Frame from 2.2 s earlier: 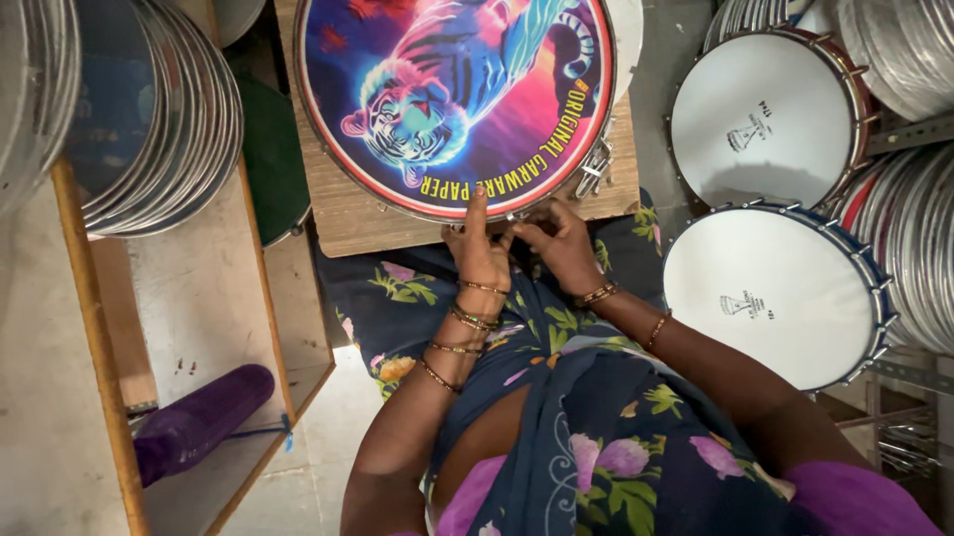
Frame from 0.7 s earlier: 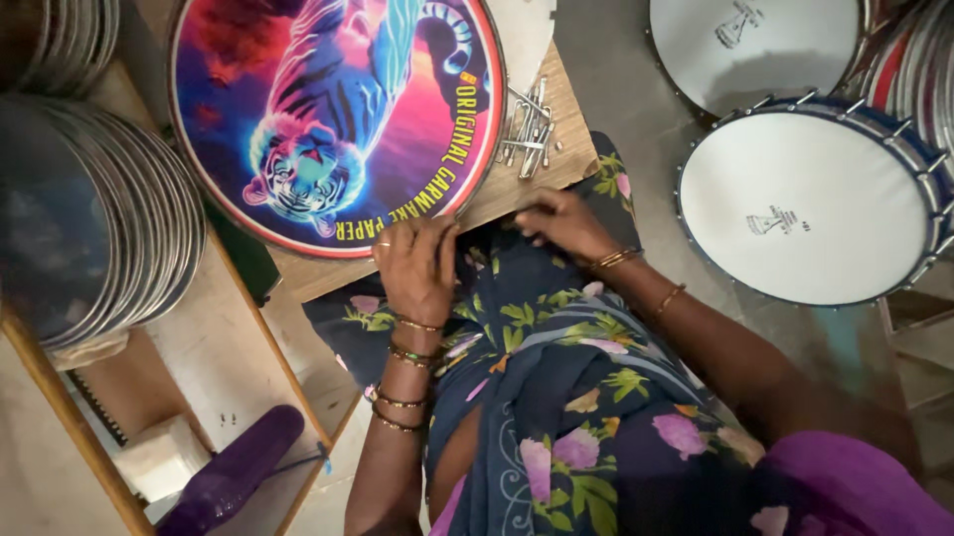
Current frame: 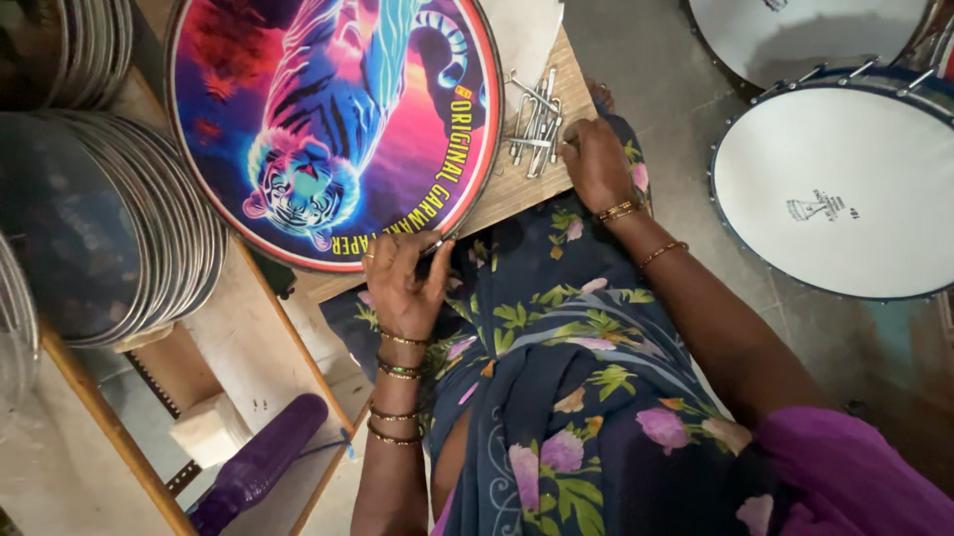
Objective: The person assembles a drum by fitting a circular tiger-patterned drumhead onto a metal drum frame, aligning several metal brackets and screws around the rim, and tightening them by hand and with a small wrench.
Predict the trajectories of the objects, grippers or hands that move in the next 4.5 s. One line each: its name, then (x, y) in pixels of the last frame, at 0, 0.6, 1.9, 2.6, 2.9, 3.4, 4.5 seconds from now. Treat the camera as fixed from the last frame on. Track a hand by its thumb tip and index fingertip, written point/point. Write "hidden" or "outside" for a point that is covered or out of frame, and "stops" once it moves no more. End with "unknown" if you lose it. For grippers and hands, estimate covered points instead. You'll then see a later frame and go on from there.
metal drum with tiger-print head: (332, 107) (323, 120) stops
right hand: (562, 149)/(571, 143) (483, 214)/(478, 209) (470, 226)/(462, 233) (469, 223)/(461, 242) (468, 226)/(460, 243) (465, 226)/(460, 246) (467, 229)/(457, 235)

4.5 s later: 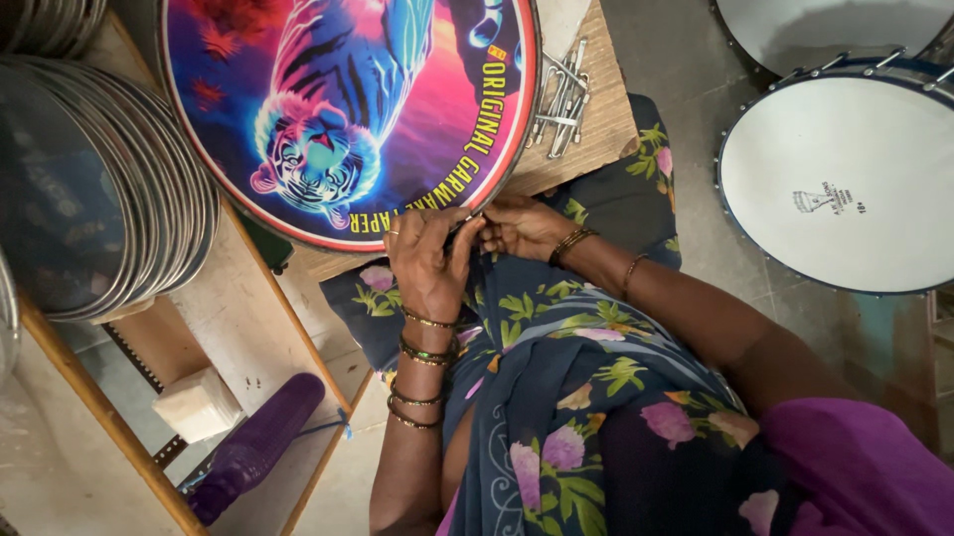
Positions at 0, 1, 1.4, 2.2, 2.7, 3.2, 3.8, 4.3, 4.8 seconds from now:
right hand: (488, 206)/(477, 212) (491, 204)/(480, 219) (487, 203)/(477, 225) (491, 202)/(478, 223) (487, 206)/(477, 226) (493, 210)/(484, 228) stops

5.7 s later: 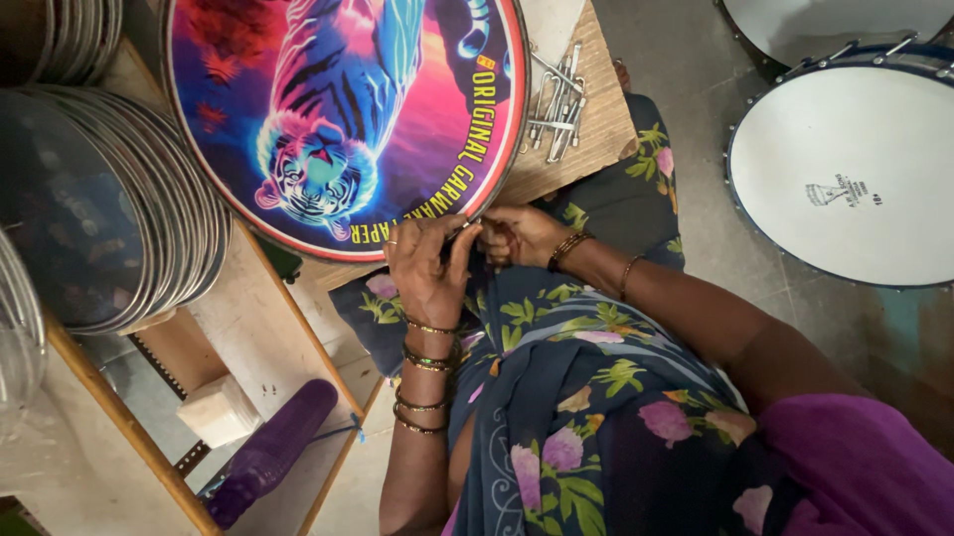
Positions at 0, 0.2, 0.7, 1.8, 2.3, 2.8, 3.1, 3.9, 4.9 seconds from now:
metal drum with tiger-print head: (346, 95) (345, 98) (350, 99) (350, 100) (361, 88) (353, 61) (344, 60) (368, 72) (356, 68)
left hand: (476, 228)/(459, 220) (476, 229)/(460, 221) (478, 232)/(462, 224) (479, 232)/(462, 224) (460, 225)/(431, 201) (340, 164)/(310, 129) (311, 100)/(275, 76) (524, 164)/(459, 82) (487, 180)/(470, 109)
right hand: (484, 210)/(485, 229) (488, 214)/(481, 233) (487, 217)/(480, 236) (489, 219)/(478, 228) (497, 205)/(485, 224) (533, 155)/(522, 156) (579, 106)/(569, 110) (566, 69)/(578, 50) (573, 51)/(571, 44)

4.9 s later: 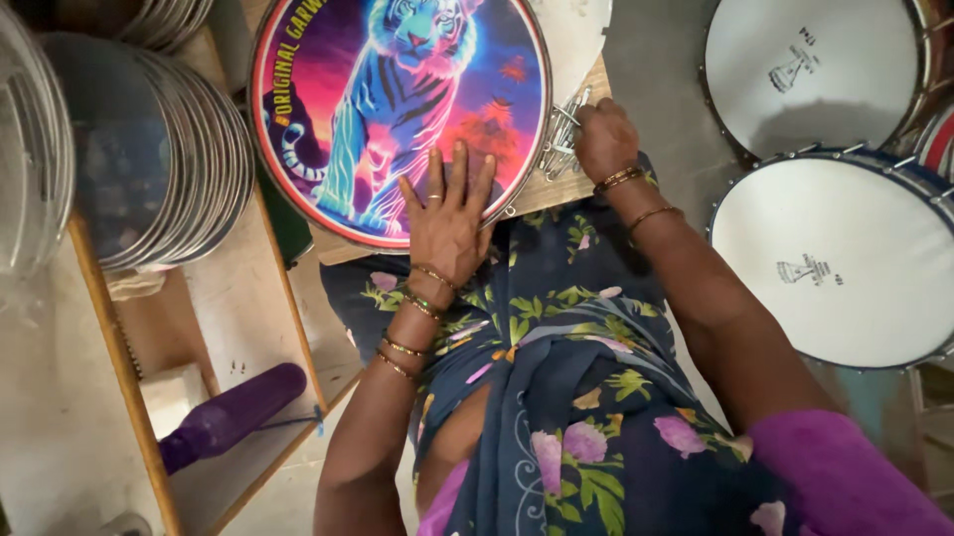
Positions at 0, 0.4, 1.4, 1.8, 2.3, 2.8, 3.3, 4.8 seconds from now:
metal drum with tiger-print head: (400, 101) (395, 99) (380, 109) (380, 110) (379, 108) (381, 98) (392, 93) (376, 101)
metal hook bolt: hidden hidden (527, 222) (530, 218) (515, 203) (508, 193) hidden (487, 213)
left hand: (491, 220)/(490, 156) (482, 218)/(483, 153) (482, 218)/(481, 151) (480, 216)/(479, 151) (479, 216)/(480, 152) (499, 219)/(498, 177) (491, 212)/(496, 205) (490, 215)/(474, 205)
right hand: (582, 128)/(581, 122) (581, 129)/(582, 130) (548, 231)/(544, 239) (553, 230)/(546, 234) (520, 215)/(513, 205) (510, 211)/(504, 198) (500, 212)/(502, 193) (508, 217)/(499, 216)

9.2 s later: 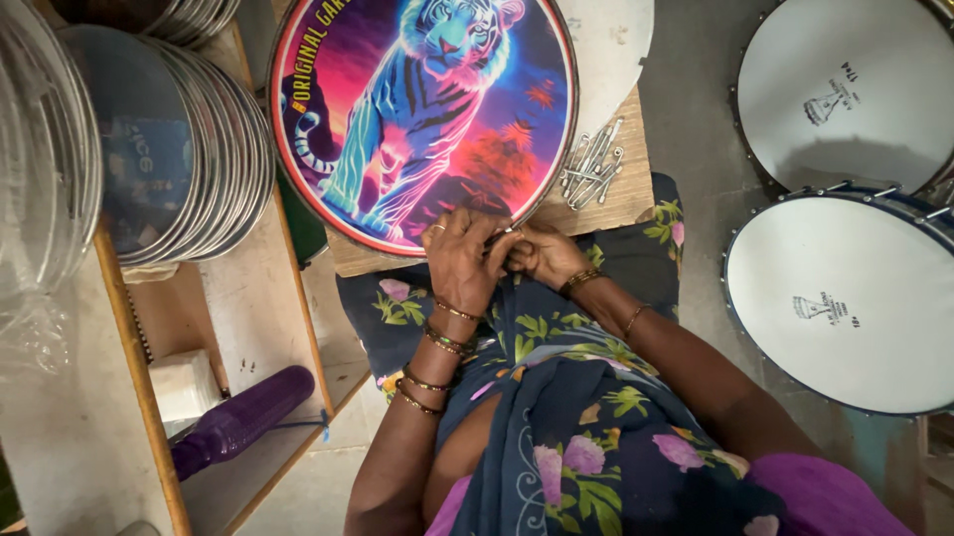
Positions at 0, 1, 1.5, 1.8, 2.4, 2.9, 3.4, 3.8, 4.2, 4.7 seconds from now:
metal drum with tiger-print head: (422, 104) (425, 104) (421, 107) (414, 107) (409, 106) (408, 105) (422, 108) (429, 116) (437, 136) (430, 154)
metal hook bolt: (510, 229) (505, 230) (507, 223) (511, 221) (518, 216) (517, 216) (535, 212) (555, 215) (585, 178) (444, 171)
left hand: (517, 235)/(505, 222) (517, 236)/(503, 224) (520, 230)/(504, 219) (522, 230)/(505, 218) (518, 225)/(504, 213) (519, 226)/(505, 215) (333, 151)/(251, 156) (303, 182)/(324, 163) (349, 235)/(368, 215) (387, 275)/(436, 257)
right hand: (525, 223)/(512, 232) (521, 221)/(504, 228) (523, 218)/(512, 227) (529, 218)/(518, 227) (535, 215)/(529, 222) (532, 210)/(522, 216) (541, 208)/(539, 215) (558, 210)/(546, 213) (594, 175)/(576, 188) (497, 166)/(530, 198)

